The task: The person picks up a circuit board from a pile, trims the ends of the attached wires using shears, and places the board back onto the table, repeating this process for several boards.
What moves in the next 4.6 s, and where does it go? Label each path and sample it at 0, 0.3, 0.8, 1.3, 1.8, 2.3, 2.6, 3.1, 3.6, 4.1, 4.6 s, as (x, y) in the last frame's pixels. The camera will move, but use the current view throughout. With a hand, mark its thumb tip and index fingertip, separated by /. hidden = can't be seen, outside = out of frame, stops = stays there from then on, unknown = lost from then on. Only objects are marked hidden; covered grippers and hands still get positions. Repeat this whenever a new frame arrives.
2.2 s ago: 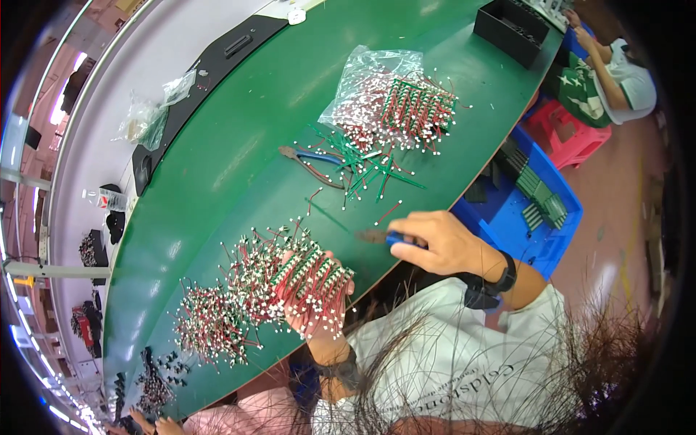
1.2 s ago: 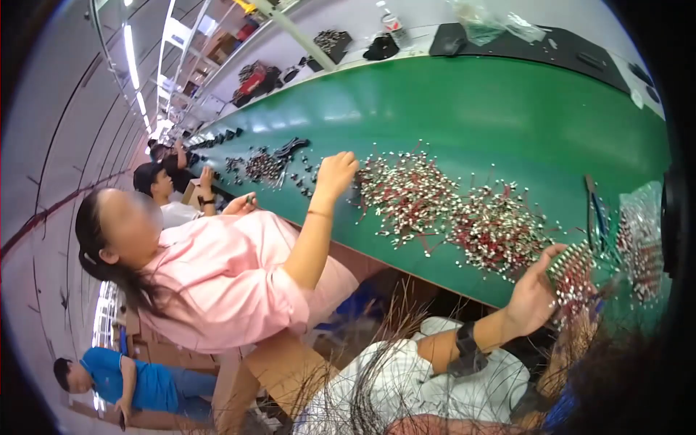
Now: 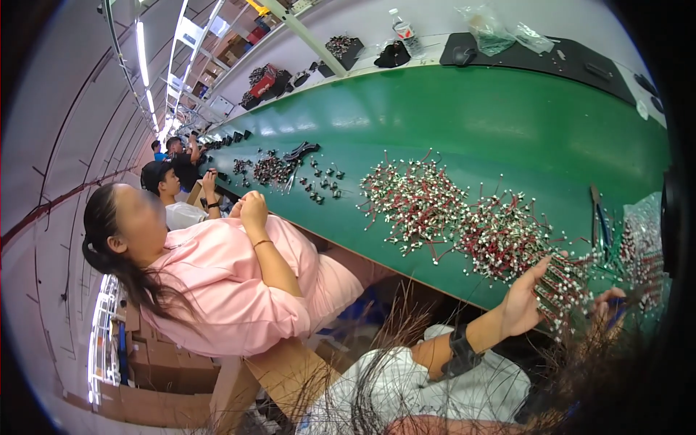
blue-handled cutting pliers: (616, 308) (601, 307) (597, 295) (589, 300) (584, 302) (582, 295) (579, 292) (579, 295) (581, 297) (577, 302) (576, 293)
circuit board panel with red wires: (563, 287) (568, 297) (561, 295) (547, 284) (541, 282) (544, 283) (545, 286) (544, 279) (544, 274) (542, 283) (547, 276)
left hand: (545, 260)/(568, 254) (549, 276)/(570, 262) (545, 265)/(574, 259) (528, 253)/(552, 255) (529, 247)/(545, 251) (533, 251)/(543, 253) (532, 255)/(541, 251) (533, 242)/(543, 244) (530, 238)/(544, 243) (526, 245)/(536, 243) (528, 248)/(536, 246)
right hand: (599, 308)/(607, 290) (580, 311)/(596, 292) (573, 310)/(586, 288) (575, 308)/(590, 286) (578, 321)/(590, 295) (577, 314)/(587, 294) (573, 307)/(590, 289) (572, 310)/(587, 288) (575, 315)/(585, 289) (572, 318)/(587, 294) (569, 308)/(588, 286)

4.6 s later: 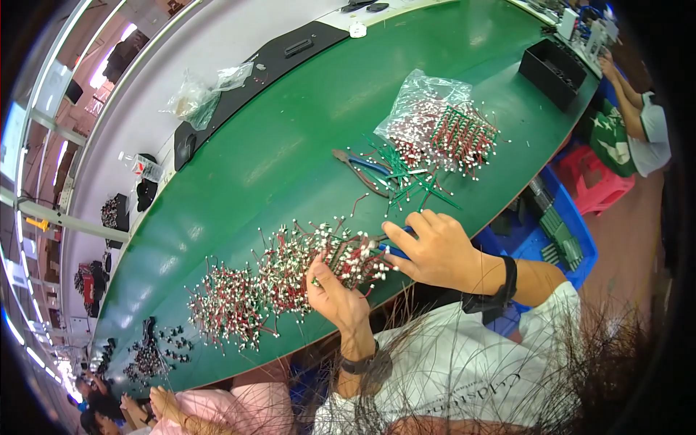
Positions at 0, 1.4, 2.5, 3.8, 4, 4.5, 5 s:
blue-handled cutting pliers: (389, 244) (392, 245) (461, 202) (372, 252) (351, 264) (316, 292) (310, 305)
circuit board panel with red wires: (353, 261) (349, 264) (387, 209) (341, 274) (322, 297) (269, 310) (270, 314)
circuit board strip with red wires: hidden hidden (396, 186) (375, 229) stops
left hand: (313, 266)/(323, 252) (311, 256)/(325, 246) (369, 183)/(370, 182) (309, 287)/(337, 264) (336, 314)/(314, 273) (275, 311)/(268, 308) (279, 309)/(269, 303)
right hand: (398, 257)/(393, 229) (401, 260)/(403, 229) (461, 219)/(465, 192) (362, 282)/(353, 258) (346, 294)/(336, 274) (321, 307)/(314, 281) (319, 316)/(321, 302)

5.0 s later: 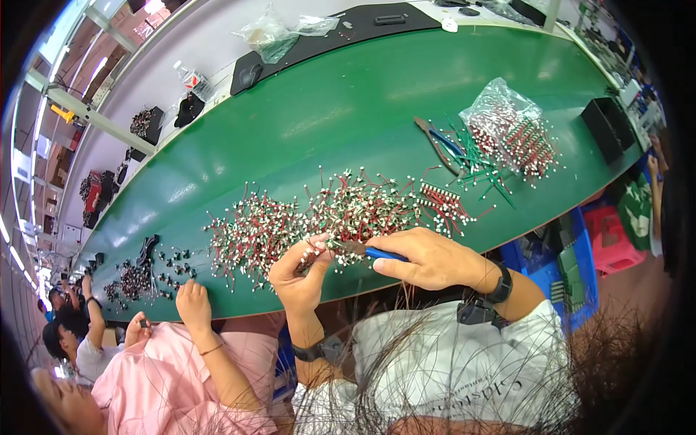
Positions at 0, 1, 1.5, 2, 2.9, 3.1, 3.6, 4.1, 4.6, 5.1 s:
blue-handled cutting pliers: (370, 251) (373, 258) (372, 260) (368, 217) (367, 236) (370, 234) (371, 235) (369, 218) (363, 233) (364, 235)
circuit board panel with red wires: (315, 253) (314, 245) (315, 248) (301, 232) (312, 230) (315, 229) (318, 229) (300, 227) (313, 226) (313, 229)
left hand: (327, 250)/(318, 242) (325, 251)/(320, 244) (326, 254)/(319, 245) (306, 236)/(298, 225) (321, 237)/(315, 229) (322, 235)/(315, 228) (327, 234)/(321, 228) (306, 230)/(301, 221) (320, 232)/(312, 224) (322, 233)/(316, 227)
right hand: (380, 264)/(378, 252) (376, 255)/(366, 272) (374, 256)/(362, 273) (374, 232)/(377, 207) (373, 246)/(372, 243) (377, 244)/(375, 243) (379, 245)/(373, 240) (373, 233)/(368, 227) (371, 244)/(364, 233) (373, 244)/(371, 240)

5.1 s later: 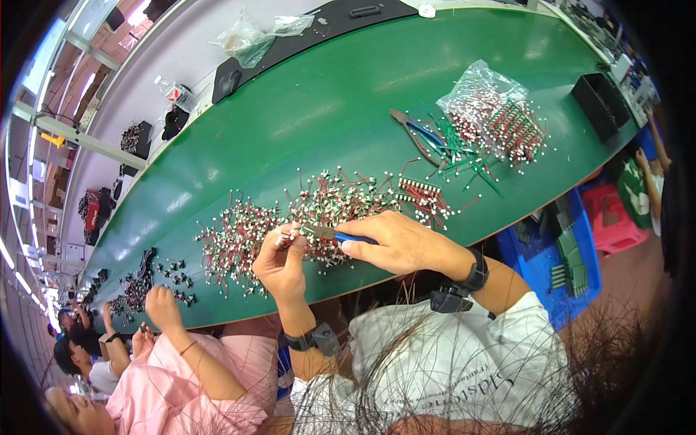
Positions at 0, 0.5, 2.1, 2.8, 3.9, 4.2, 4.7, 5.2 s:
blue-handled cutting pliers: (340, 236) (339, 242) (341, 235) (334, 231) (335, 230) (334, 233) (344, 214) (334, 234)
circuit board panel with red wires: (291, 234) (289, 238) (282, 233) (291, 228) (295, 226) (293, 228) (279, 226) (291, 227)
left hand: (300, 236)/(294, 231) (301, 239)/(294, 235) (291, 239)/(282, 231) (298, 233)/(287, 226) (299, 231)/(291, 224) (298, 233)/(289, 227) (284, 232)/(278, 222) (295, 236)/(286, 227)
right hand: (348, 246)/(349, 241) (349, 246)/(345, 248) (348, 239)/(337, 246) (341, 242)/(339, 227) (342, 240)/(341, 225) (344, 243)/(339, 230) (344, 225)/(341, 214) (342, 245)/(340, 235)

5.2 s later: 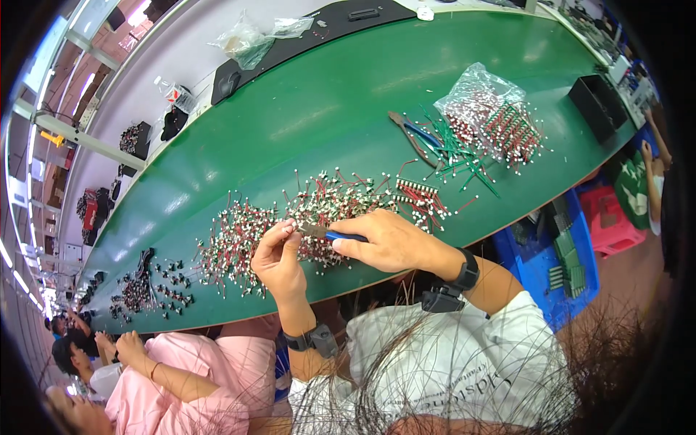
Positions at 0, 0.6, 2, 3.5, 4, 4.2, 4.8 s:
blue-handled cutting pliers: (332, 235) (331, 228) (333, 225) (379, 191) (486, 222) (489, 221) (424, 269)
circuit board strip with red wires: hidden hidden hidden hidden (414, 238) (391, 252) (389, 276)
left hand: (293, 236)/(283, 228) (288, 232)/(279, 223) (278, 234)/(275, 225) (329, 233)/(312, 219) (414, 248)/(407, 237) (395, 255)/(390, 244) (399, 283)/(391, 267)
right hand: (339, 246)/(337, 235) (338, 239)/(338, 216) (339, 229)/(334, 238) (392, 213)/(393, 168) (473, 221)/(482, 196) (475, 221)/(485, 198) (409, 275)/(412, 259)

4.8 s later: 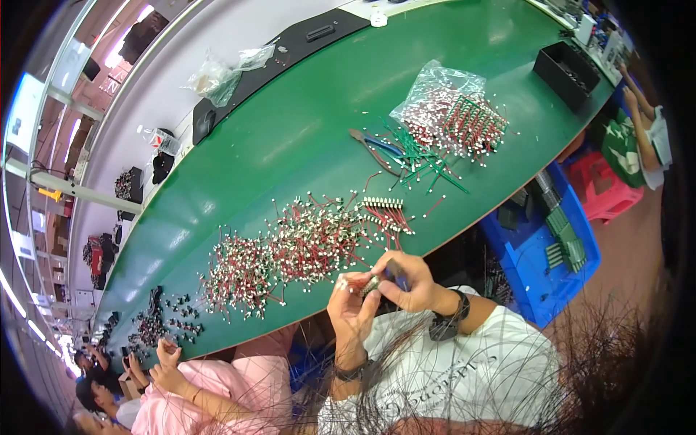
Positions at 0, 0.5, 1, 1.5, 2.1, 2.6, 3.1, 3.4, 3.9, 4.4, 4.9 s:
blue-handled cutting pliers: (396, 275) (331, 277) (324, 274) (318, 274) (321, 266) (322, 260) (314, 231) (310, 241) (307, 249) (309, 250) (309, 257)
circuit board strip with red wires: (364, 286) (304, 285) (288, 280) (284, 282) (277, 272) (275, 262) (262, 252) (268, 245) (270, 253) (272, 255) (276, 263)
left hand: (377, 291)/(366, 277) (322, 287)/(311, 276) (299, 274)/(285, 270) (294, 276)/(283, 272) (289, 271)/(280, 265) (283, 264)/(274, 258) (279, 249)/(266, 239) (276, 247)/(266, 237) (276, 255)/(264, 244) (279, 258)/(269, 249) (278, 262)/(270, 257)
right hand: (382, 283)/(382, 268) (329, 288)/(320, 268) (333, 283)/(322, 263) (330, 282)/(317, 260) (328, 269)/(320, 267) (323, 256)/(330, 276) (321, 246)/(315, 216) (317, 256)/(314, 230) (315, 261)/(309, 240) (318, 263)/(312, 244) (316, 263)/(315, 258)

